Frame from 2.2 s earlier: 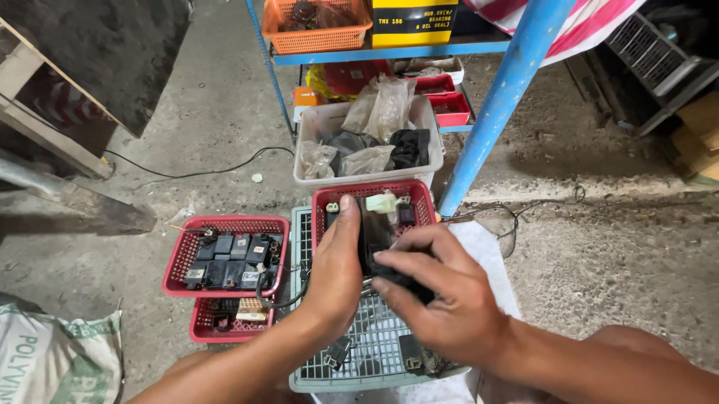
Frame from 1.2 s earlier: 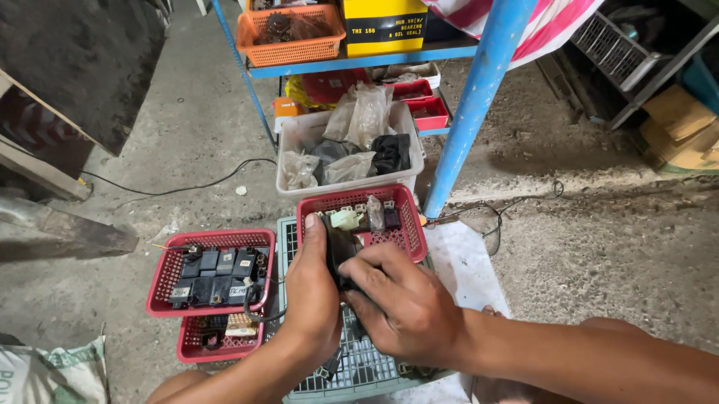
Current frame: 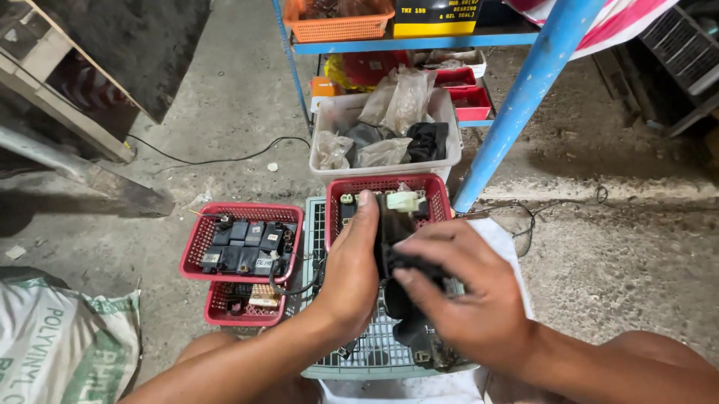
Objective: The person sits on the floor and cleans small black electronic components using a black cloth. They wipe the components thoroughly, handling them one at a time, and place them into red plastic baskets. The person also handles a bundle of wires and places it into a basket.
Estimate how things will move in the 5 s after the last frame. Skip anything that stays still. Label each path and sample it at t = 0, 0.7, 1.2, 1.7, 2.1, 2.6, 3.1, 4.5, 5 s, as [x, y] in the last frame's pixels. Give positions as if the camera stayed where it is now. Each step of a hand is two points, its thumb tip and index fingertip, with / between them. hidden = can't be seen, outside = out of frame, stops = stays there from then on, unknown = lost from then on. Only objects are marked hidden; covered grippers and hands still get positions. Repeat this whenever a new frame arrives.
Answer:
black electronic module with pale green connector: [393, 228] [383, 244] [397, 241] [387, 235] [386, 246] [393, 250] [395, 243] [385, 239] [388, 245]
black cloth: [413, 297] [385, 293] [412, 296] [412, 286] [390, 299] [405, 319] [414, 310] [414, 290] [398, 304]
left hand: [360, 202]/[406, 220] [355, 213]/[397, 220] [372, 217]/[417, 234] [357, 212]/[397, 230] [357, 216]/[393, 244] [367, 226]/[404, 254] [368, 225]/[405, 234] [354, 216]/[394, 226] [358, 212]/[397, 234]
right hand: [403, 283]/[400, 250] [393, 294]/[382, 278] [404, 273]/[405, 250] [393, 295]/[395, 252] [397, 294]/[392, 275] [398, 304]/[395, 289] [401, 279]/[409, 263] [398, 299]/[394, 262] [407, 300]/[391, 278]

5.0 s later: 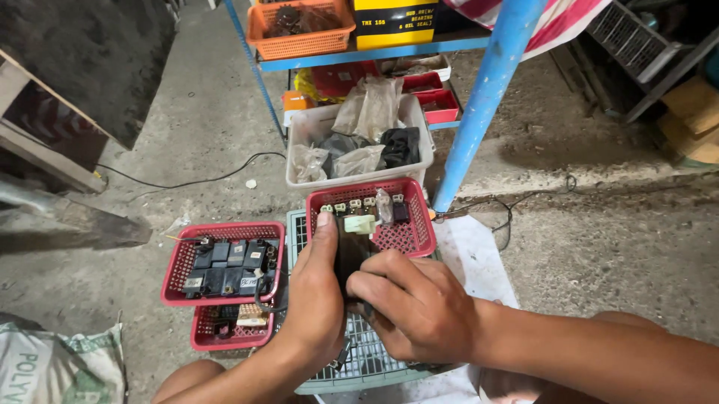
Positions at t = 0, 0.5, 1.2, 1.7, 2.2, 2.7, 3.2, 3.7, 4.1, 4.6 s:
black electronic module with pale green connector: [353, 251] [344, 265] [358, 274] [358, 264] [367, 265] [377, 270] [371, 264] [361, 250] [364, 239] [343, 249]
black cloth: [362, 310] [385, 326] [401, 275] [381, 305] [403, 284] [411, 326] [418, 269] [391, 320] [385, 326] [400, 316]
left hand: [320, 222]/[362, 239] [316, 222]/[356, 247] [333, 235]/[371, 248] [328, 223]/[375, 246] [337, 219]/[385, 239] [346, 225]/[396, 239] [343, 225]/[391, 220] [331, 211]/[375, 200] [327, 216]/[364, 193] [292, 235]/[326, 203]
right hand: [372, 304]/[352, 285] [370, 305]/[359, 293] [389, 294]/[373, 267] [383, 308]/[375, 286] [414, 278]/[392, 252] [420, 273]/[399, 254] [413, 302]/[396, 266] [407, 293]/[382, 275] [381, 296]/[369, 282] [440, 255]/[428, 235]

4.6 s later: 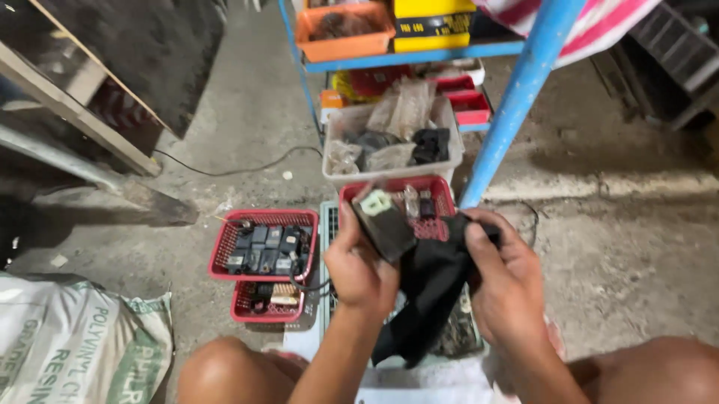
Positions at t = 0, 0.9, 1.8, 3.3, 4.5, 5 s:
black electronic module with pale green connector: [384, 223] [384, 257] [417, 263] [420, 272] [417, 265] [428, 277]
black cloth: [431, 286] [414, 306] [449, 298] [467, 291] [452, 287] [456, 297]
left hand: [341, 207]/[372, 182] [352, 233]/[384, 219] [428, 276]/[427, 240] [430, 282]/[430, 248] [420, 277]/[422, 234] [423, 266]/[431, 244]
right hand: [473, 235]/[463, 217] [427, 276]/[420, 257] [447, 280]/[447, 256] [455, 283]/[455, 263] [432, 294]/[442, 254] [450, 286]/[449, 262]

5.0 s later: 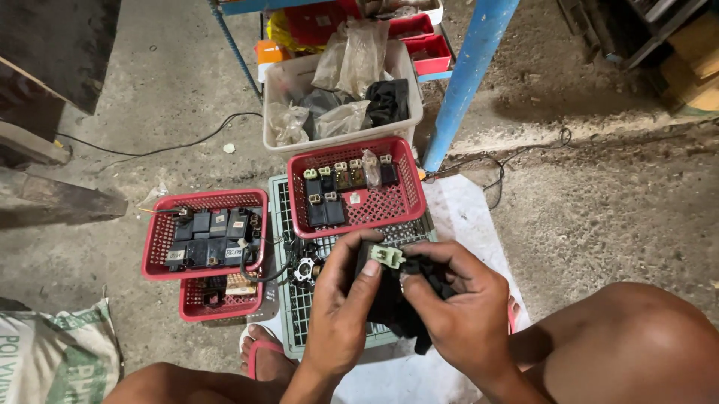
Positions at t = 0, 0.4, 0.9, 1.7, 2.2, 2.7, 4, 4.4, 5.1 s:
black electronic module with pale green connector: [383, 281] [382, 285] [380, 289] [372, 286] [366, 273] [383, 271] [383, 258] stops
black cloth: [418, 297] [432, 289] [428, 293] [429, 277] [405, 303] [383, 308] [421, 287] [424, 290] [430, 300]
left hand: [375, 269]/[384, 238] [364, 258]/[385, 240] [362, 259]/[382, 243] [349, 256]/[381, 234] [342, 255]/[371, 223] [359, 262]/[390, 235] [393, 280]/[383, 230] [384, 281]/[377, 230] [386, 286]/[383, 228]
right hand: [410, 284]/[407, 257] [412, 285]/[408, 255] [404, 291]/[405, 273] [415, 279]/[418, 253] [389, 306]/[378, 279] [400, 287]/[387, 274] [400, 279]/[400, 259] [396, 285]/[396, 261] [414, 284]/[413, 268]

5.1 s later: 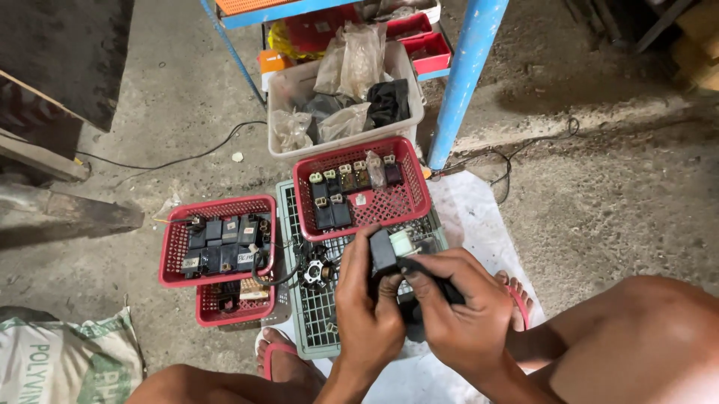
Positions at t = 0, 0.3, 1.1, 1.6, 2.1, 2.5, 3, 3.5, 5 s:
black electronic module with pale green connector: [385, 251] [394, 255] [379, 272] [369, 278] [370, 279] [380, 289] [378, 293] [395, 311] [365, 272]
black cloth: [433, 292] [439, 277] [421, 276] [425, 290] [400, 289] [406, 292] [425, 286] [416, 302] [385, 304]
left hand: [390, 281]/[384, 225] [394, 274]/[376, 220] [348, 258]/[393, 235] [329, 246]/[389, 232] [321, 254]/[387, 237] [338, 254]/[400, 255] [339, 251]/[396, 262] [370, 267]/[400, 284] [334, 250]/[360, 224]
right hand: [416, 278]/[415, 262] [446, 267]/[448, 239] [400, 285]/[389, 259] [410, 286]/[412, 256] [413, 290]/[393, 274] [420, 292]/[400, 275] [419, 297]/[393, 273] [408, 302]/[381, 291] [406, 308]/[375, 283]

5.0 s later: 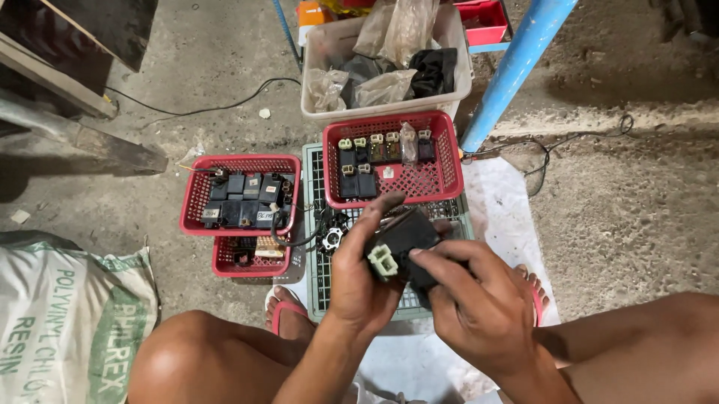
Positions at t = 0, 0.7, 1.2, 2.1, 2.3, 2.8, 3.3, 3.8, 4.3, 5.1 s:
black electronic module with pale green connector: [401, 244] [395, 238] [401, 276] [381, 182] stops
black cloth: [425, 278] [418, 305] [449, 292] [420, 262] [416, 253] [424, 247] [458, 184] [541, 170] [610, 165] [584, 163]
left hand: [376, 215]/[405, 192] [372, 229]/[381, 203] [373, 229]/[410, 236] [345, 237]/[327, 232] [317, 241]/[297, 235] [334, 247]/[317, 239] [361, 253]/[344, 243] [391, 272]/[397, 256] [388, 259]/[395, 242] [372, 246]/[369, 231]
right hand: [445, 285]/[417, 255] [414, 290]/[416, 285] [424, 309]/[424, 241] [376, 200]/[398, 197] [377, 184]/[391, 194] [383, 185]/[397, 190] [488, 192]/[475, 175] [601, 133]/[590, 122] [678, 142]/[692, 144] [642, 182]/[619, 129]

